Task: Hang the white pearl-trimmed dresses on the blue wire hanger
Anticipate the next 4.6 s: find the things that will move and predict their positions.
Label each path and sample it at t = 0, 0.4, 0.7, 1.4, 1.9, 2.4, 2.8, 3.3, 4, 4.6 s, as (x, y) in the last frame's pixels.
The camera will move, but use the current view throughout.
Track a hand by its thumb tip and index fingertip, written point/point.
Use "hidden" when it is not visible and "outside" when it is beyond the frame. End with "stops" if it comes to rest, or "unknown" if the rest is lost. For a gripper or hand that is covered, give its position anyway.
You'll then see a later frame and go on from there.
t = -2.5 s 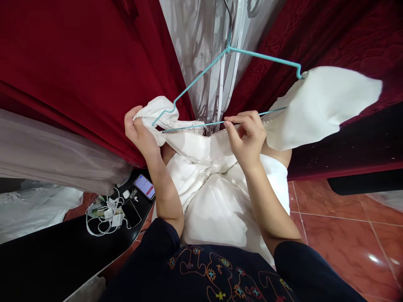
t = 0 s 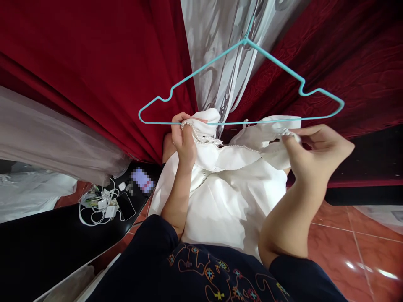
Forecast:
left hand: (185, 118)/(187, 119) (189, 120)/(187, 121) (192, 122)/(190, 122) (152, 130)/(146, 128) (164, 88)/(164, 85) (202, 118)/(205, 131) (202, 112)/(203, 118) (195, 110)/(192, 119) (193, 106)/(192, 119) (198, 120)/(201, 121)
right hand: (281, 135)/(287, 134) (239, 130)/(233, 121) (238, 129)/(230, 125) (237, 126)/(232, 126) (236, 127)/(231, 125) (239, 126)/(234, 124) (236, 127)/(231, 125) (333, 130)/(348, 126) (284, 97)/(291, 92) (230, 126)/(227, 122)

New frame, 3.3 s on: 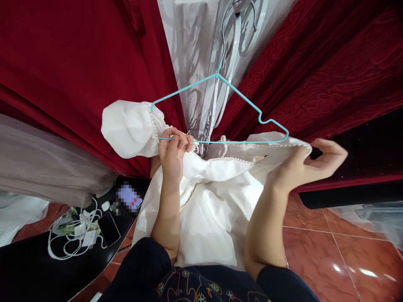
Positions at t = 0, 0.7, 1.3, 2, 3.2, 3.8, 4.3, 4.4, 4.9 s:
left hand: (181, 130)/(179, 137) (180, 127)/(179, 137) (185, 138)/(187, 138) (151, 125)/(157, 113) (171, 133)/(171, 134) (173, 134)/(172, 135) (182, 135)/(180, 136) (183, 137)/(182, 137) (147, 140)/(145, 141)
right hand: (296, 147)/(306, 144) (255, 120)/(260, 116) (214, 143)/(211, 139) (226, 140)/(224, 139) (248, 133)/(268, 116) (290, 137)/(284, 135) (219, 142)/(211, 138) (218, 142)/(211, 139) (225, 143)/(218, 139)

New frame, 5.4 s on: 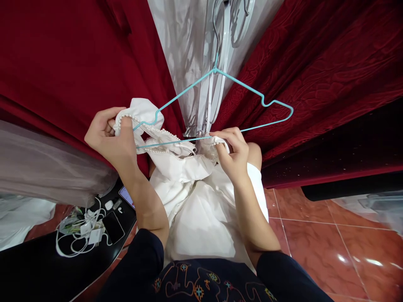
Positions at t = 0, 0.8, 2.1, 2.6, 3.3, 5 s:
white pearl-trimmed dress: (200, 185) (201, 184) (202, 185) (205, 182) stops
left hand: (123, 121)/(122, 111) (166, 126)/(163, 118) (161, 134)/(180, 151) (160, 134)/(176, 153) (157, 129)/(178, 149) (155, 125)/(174, 145)
right hand: (217, 141)/(210, 137) (219, 140)/(213, 135) (270, 144)/(284, 130) (299, 126)/(317, 113) (305, 121)/(309, 116) (247, 122)/(249, 120)

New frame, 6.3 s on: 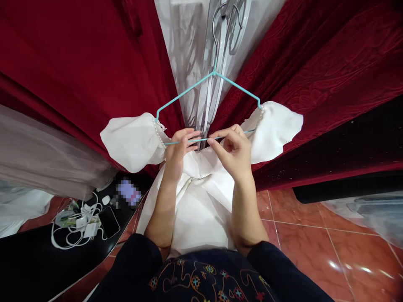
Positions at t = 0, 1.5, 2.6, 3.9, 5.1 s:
blue wire hanger: (214, 73) (211, 72) (209, 70) (206, 134) (212, 74)
left hand: (183, 134)/(192, 134) (170, 137)/(170, 131) (160, 128)/(161, 132) (136, 142)/(140, 136) (176, 127)/(188, 128)
right hand: (208, 140)/(209, 139) (203, 133)/(207, 136) (273, 110)/(275, 105) (222, 136)/(217, 136) (221, 138)/(215, 135)

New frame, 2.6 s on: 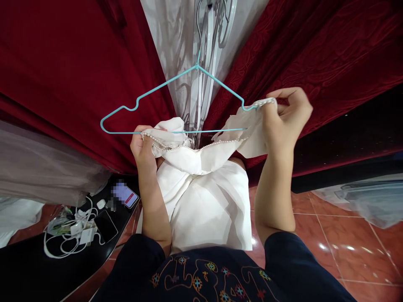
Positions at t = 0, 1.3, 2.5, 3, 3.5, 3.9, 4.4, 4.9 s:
blue wire hanger: (197, 65) (199, 131) (201, 69) (198, 66) (199, 66) (200, 68) (204, 67) (204, 67)
white pearl-trimmed dress: (200, 176) (192, 182) (195, 182) (195, 177) stops
left hand: (150, 128)/(152, 133) (128, 143)/(131, 137) (167, 126)/(180, 126) (155, 127)/(163, 136) (160, 129)/(161, 138) (166, 130)/(167, 139) (166, 135)/(171, 132) (138, 119)/(137, 107)
right hand: (264, 104)/(266, 99) (215, 133)/(210, 133) (214, 135)/(208, 132) (281, 131)/(281, 134) (235, 110)/(243, 113) (211, 130)/(209, 124) (208, 132)/(210, 139) (209, 133)/(209, 138)

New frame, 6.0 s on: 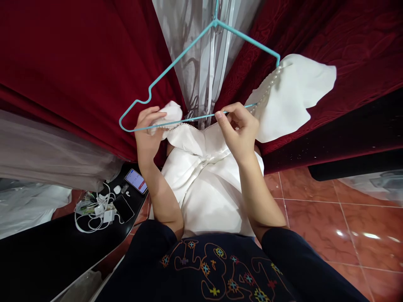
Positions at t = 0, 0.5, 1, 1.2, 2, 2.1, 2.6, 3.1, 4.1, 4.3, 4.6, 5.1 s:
left hand: (169, 123)/(162, 119) (187, 117)/(185, 131) (177, 117)/(176, 128) (178, 119)/(174, 127) (181, 127)/(175, 125) (183, 128)/(176, 125) (188, 122)/(184, 125) (141, 122)/(139, 123) (179, 106)/(194, 108) (176, 108)/(184, 118) (160, 108)/(170, 122) (157, 106)/(170, 122)
right hand: (219, 113)/(220, 120) (215, 116)/(214, 115) (269, 86)/(264, 75) (292, 69)/(282, 67) (290, 122)/(291, 119) (287, 127)/(293, 122) (232, 117)/(223, 113) (236, 113)/(233, 112) (237, 114)/(230, 112) (247, 116)/(249, 106) (286, 99)/(299, 106) (298, 88)/(313, 91)

